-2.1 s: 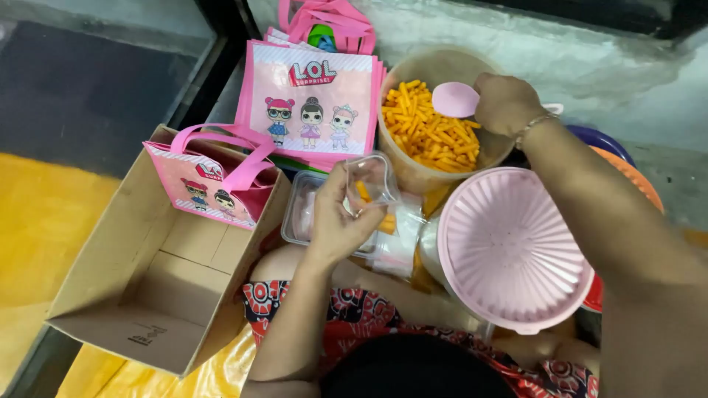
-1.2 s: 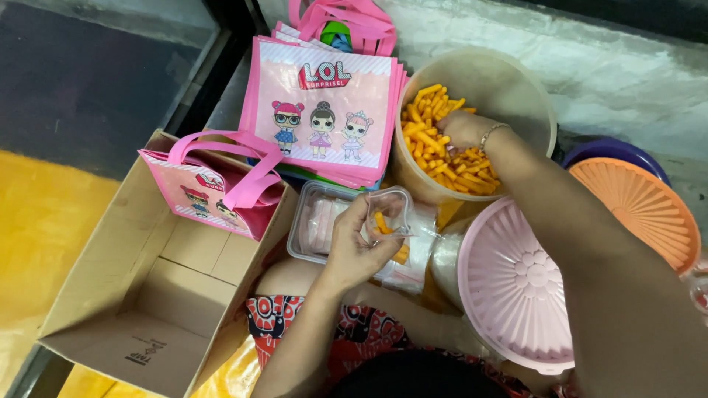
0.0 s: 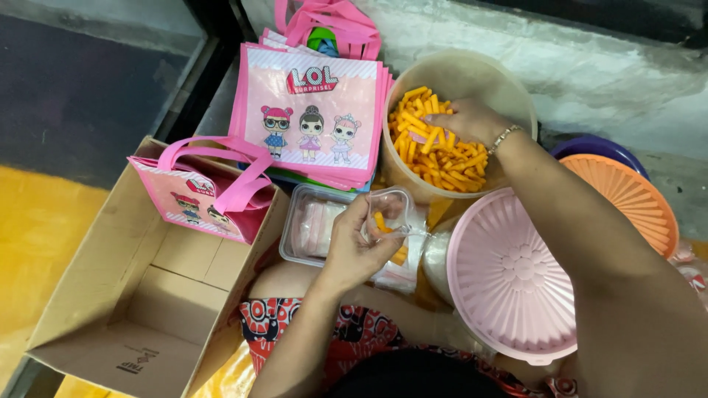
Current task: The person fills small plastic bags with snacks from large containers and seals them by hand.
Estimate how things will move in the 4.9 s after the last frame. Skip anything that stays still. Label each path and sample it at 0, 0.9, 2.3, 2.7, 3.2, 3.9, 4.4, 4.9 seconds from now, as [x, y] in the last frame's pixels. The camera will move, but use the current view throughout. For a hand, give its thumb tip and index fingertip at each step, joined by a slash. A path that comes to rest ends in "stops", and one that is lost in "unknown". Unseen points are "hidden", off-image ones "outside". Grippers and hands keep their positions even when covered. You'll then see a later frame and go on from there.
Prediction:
pink plastic rice paddle: [426, 135] [515, 76] [544, 47] [529, 61] [499, 53] [475, 71] [454, 99] [475, 88]
small zip bag of orange snack sticks: [391, 228] [469, 101] [456, 109] [455, 109] [453, 110] [453, 114] [446, 123] [465, 116]
left hand: [403, 230]/[397, 206] [476, 111]/[463, 93] [470, 128]/[448, 84] [462, 121]/[448, 70] [451, 122]/[449, 93] [460, 125]/[451, 88] [472, 123]/[422, 71] [478, 134]/[439, 78]
right hand: [426, 118]/[449, 136] [529, 55]/[550, 74] [490, 84]/[489, 94] [480, 88]/[496, 73] [492, 75]/[514, 45] [459, 99]/[480, 104] [455, 136]/[464, 111] [509, 104]/[487, 91]

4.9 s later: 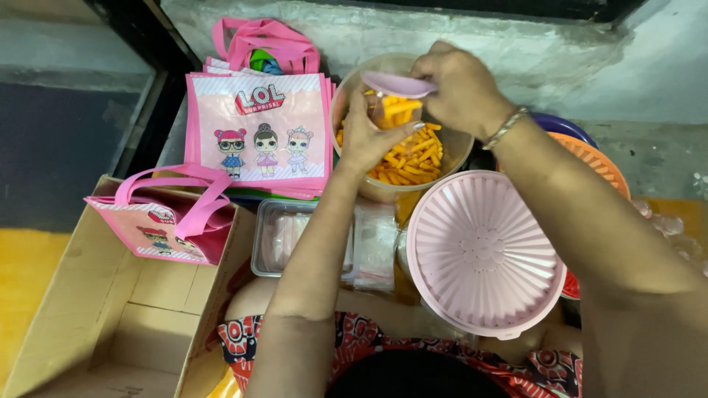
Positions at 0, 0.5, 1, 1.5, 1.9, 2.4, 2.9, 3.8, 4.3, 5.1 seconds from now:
pink plastic rice paddle: [400, 85] [439, 99] [572, 233] [587, 312] outside outside outside outside outside outside
small zip bag of orange snack sticks: [398, 112] [425, 148] [471, 245] [494, 324] [512, 391] outside outside outside outside outside
left hand: [413, 127]/[370, 80] [428, 167]/[430, 143] [451, 276]/[470, 223] [479, 363]/[508, 307] outside/[534, 366] outside/[538, 357] outside outside outside outside
right hand: [434, 95]/[412, 87] [473, 94]/[449, 92] [542, 241]/[540, 230] [610, 314]/[588, 318] outside outside outside outside outside outside

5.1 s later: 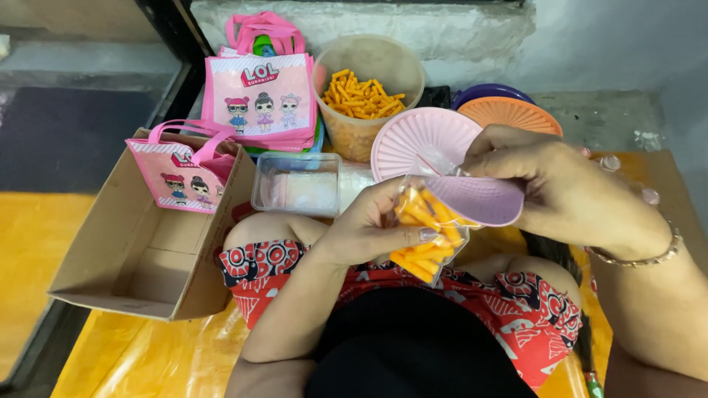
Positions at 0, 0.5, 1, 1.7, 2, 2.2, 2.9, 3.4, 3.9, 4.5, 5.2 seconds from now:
pink plastic rice paddle: [478, 200] [503, 177] [504, 182] [517, 170] [527, 175] [530, 190] [514, 199] [528, 225] [530, 212] [553, 221] [570, 173]
small zip bag of orange snack sticks: [429, 230] [435, 215] [438, 212] [445, 213] [450, 215] [454, 217] [458, 231] [458, 241] [458, 250] [463, 244] [456, 208]
left hand: [428, 238]/[440, 194] [413, 207]/[438, 181] [427, 228]/[439, 194] [442, 191]/[436, 185] [450, 195]/[446, 198] [451, 197]/[448, 199] [455, 212]/[457, 202] [447, 229]/[449, 226] [447, 224]/[449, 223] [439, 233]/[435, 234] [419, 183]/[428, 173]
right hand: [472, 205]/[467, 204] [488, 181]/[480, 182] [473, 187]/[479, 183] [488, 192]/[482, 168] [485, 188]/[504, 200] [484, 197]/[497, 208] [476, 206]/[475, 205] [476, 233]/[478, 228] [481, 224]/[488, 215] [496, 219]/[501, 215] [504, 177]/[514, 181]

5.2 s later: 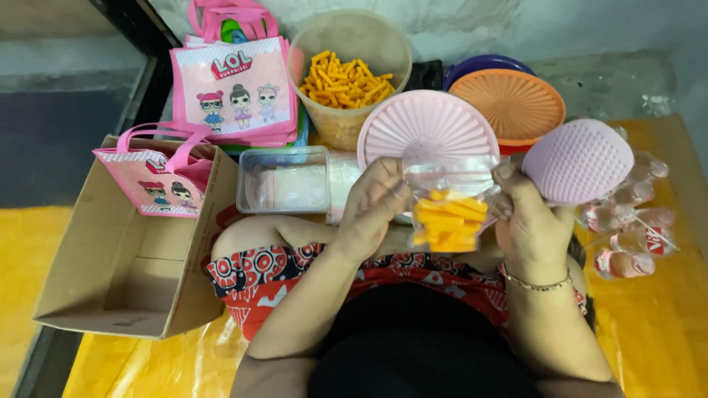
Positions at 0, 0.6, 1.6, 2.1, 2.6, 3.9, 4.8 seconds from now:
pink plastic rice paddle: [575, 165] [513, 151] [460, 185] [467, 172] [486, 158] [605, 116] [620, 139]
small zip bag of orange snack sticks: [449, 210] [423, 203] [412, 219] [412, 212] [411, 207] [359, 188] [326, 175]
round orange ribbed lid: [507, 107] [507, 107] [507, 107] [507, 107] [507, 107] [507, 107] [564, 34]
left hand: [406, 188]/[417, 174] [410, 179]/[412, 179] [392, 183]/[402, 187] [414, 178]/[417, 179] [399, 157]/[413, 162] [346, 137]/[350, 145] [310, 148]/[309, 157]
right hand: [501, 172]/[513, 176] [461, 154]/[468, 164] [429, 188]/[444, 197] [431, 181]/[442, 185] [443, 164]/[451, 180] [579, 118]/[584, 123] [628, 105]/[619, 98]

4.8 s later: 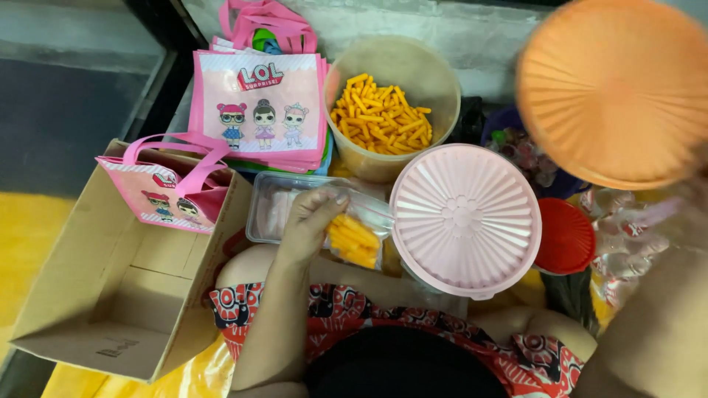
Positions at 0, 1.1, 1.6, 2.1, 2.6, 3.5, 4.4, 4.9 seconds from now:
pink plastic rice paddle: [657, 212] [448, 87] [458, 58] [446, 67] [390, 95] [474, 92] [662, 261] [610, 288]
small zip bag of orange snack sticks: [356, 232] [365, 193] [373, 178] [367, 178] [365, 179] [371, 99] [369, 110] [369, 110]
round orange ribbed lid: [619, 92] [394, 95] [393, 97] [392, 100] [394, 95] [397, 103] stops
left hand: [343, 199]/[340, 209] [370, 165]/[376, 162] [372, 154]/[374, 151] [365, 153]/[370, 154] [369, 151]/[374, 149] [341, 84]/[338, 82] [342, 151]/[344, 159] [320, 215]/[314, 215]
right hand: [673, 179]/[664, 169] [451, 100]/[464, 97] [456, 73]/[461, 77] [454, 84]/[462, 83] [393, 117]/[411, 106] [462, 111]/[467, 100] [625, 254]/[637, 254] [583, 290]/[583, 294]

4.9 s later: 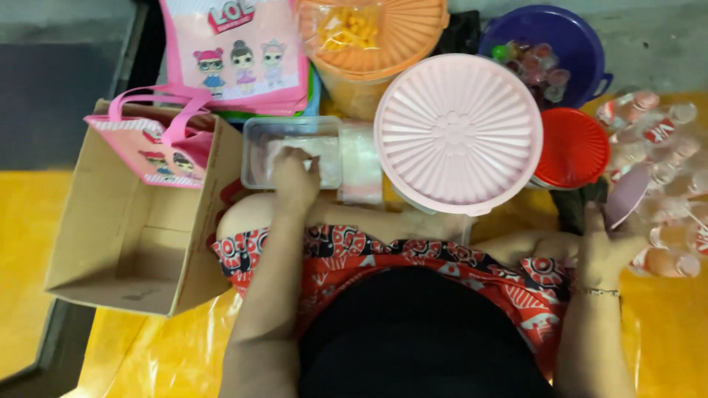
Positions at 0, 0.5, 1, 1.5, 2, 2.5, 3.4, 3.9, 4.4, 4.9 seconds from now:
pink plastic rice paddle: [625, 198] [602, 187] [606, 188] [609, 189] [619, 173] [513, 135] [432, 194] [443, 192] [412, 201] [413, 204]
empty clear zip bag: hidden [304, 164] [304, 164] [307, 161] [309, 131] [406, 154] [394, 167] [402, 192] [395, 169] [399, 162]
left hand: [315, 157]/[309, 158] [374, 185]/[357, 159] [308, 152]/[294, 150] [279, 155]/[284, 153] [288, 122]/[299, 122] [379, 147]/[387, 140] [416, 178]/[410, 167] [402, 177]/[401, 171] [402, 180]/[395, 192] [406, 199]/[386, 201]
right hand: [596, 204]/[596, 209] [582, 203]/[585, 218] [581, 201]/[585, 215] [581, 202]/[583, 217] [591, 182]/[593, 183] [453, 163]/[471, 168] [398, 212]/[408, 173] [416, 192]/[440, 153] [389, 215]/[400, 175] [416, 192]/[423, 172]

